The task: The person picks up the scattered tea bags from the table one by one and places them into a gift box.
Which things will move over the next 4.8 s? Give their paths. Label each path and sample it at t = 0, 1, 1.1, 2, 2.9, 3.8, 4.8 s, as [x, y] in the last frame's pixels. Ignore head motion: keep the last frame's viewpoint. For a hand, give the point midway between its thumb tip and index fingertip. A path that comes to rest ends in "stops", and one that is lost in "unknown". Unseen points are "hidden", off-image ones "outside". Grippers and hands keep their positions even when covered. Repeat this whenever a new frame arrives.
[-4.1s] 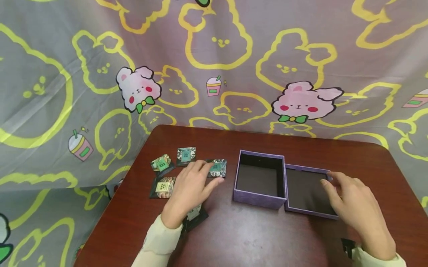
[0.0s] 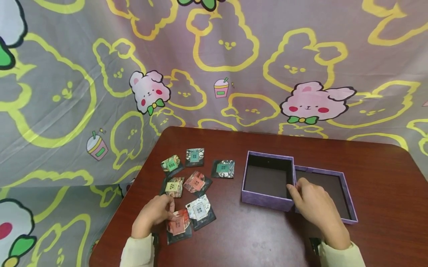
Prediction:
red and black tea bag: [179, 225] [183, 223] [183, 221] [203, 207] [218, 196] [228, 185] [238, 178]
left hand: [173, 216] [176, 212] [177, 210] [197, 197] [212, 183] [221, 172] [230, 168]

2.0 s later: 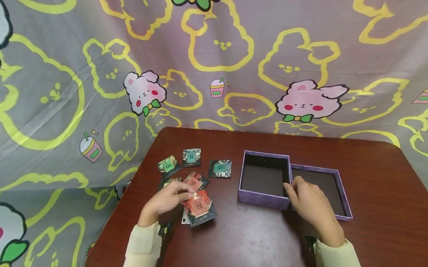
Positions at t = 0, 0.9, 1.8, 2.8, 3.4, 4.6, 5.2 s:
red and black tea bag: [201, 207] [215, 195] [225, 184] [235, 177] [242, 173] [254, 173] [258, 173]
left hand: [195, 197] [209, 182] [218, 172] [227, 167] [233, 163] [245, 163] [248, 163]

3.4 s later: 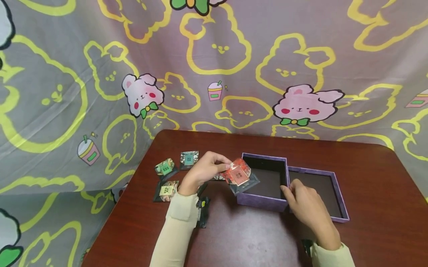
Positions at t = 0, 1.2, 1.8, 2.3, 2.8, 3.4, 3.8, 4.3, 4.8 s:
red and black tea bag: [240, 176] [252, 175] [255, 175] [258, 175] [254, 185] stops
left hand: [231, 166] [243, 165] [246, 165] [248, 166] [244, 170] [234, 170] [228, 173] [217, 181] [214, 186]

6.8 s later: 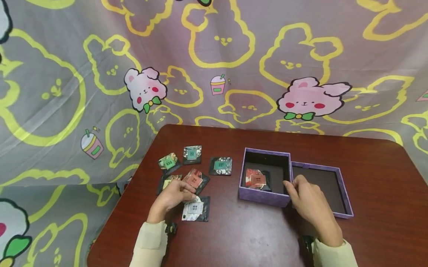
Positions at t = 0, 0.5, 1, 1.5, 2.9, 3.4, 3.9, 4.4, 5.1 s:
white and black tea bag: [196, 208] [196, 208] [194, 210] [195, 211] [197, 208] [198, 202] [202, 196] [207, 190] [209, 184]
left hand: [194, 196] [190, 201] [187, 202] [186, 202] [189, 196] [191, 189] [195, 183] [199, 179] [202, 173]

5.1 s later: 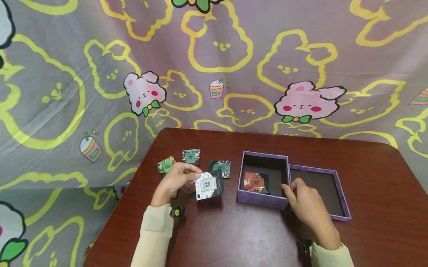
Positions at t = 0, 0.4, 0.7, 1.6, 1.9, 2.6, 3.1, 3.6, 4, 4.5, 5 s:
white and black tea bag: [209, 185] [212, 182] [217, 180] [227, 178] [229, 177] [240, 176] [250, 175] [255, 176] [257, 179] stops
left hand: [201, 176] [203, 172] [208, 171] [219, 167] [222, 165] [232, 164] [242, 163] [248, 163] [250, 165] [252, 165] [256, 165]

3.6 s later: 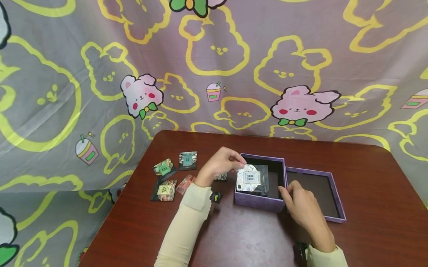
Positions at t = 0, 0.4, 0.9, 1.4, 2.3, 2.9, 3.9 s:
left hand: [244, 166] [247, 167] [249, 168] [253, 167] [257, 170] [248, 164] [218, 160]

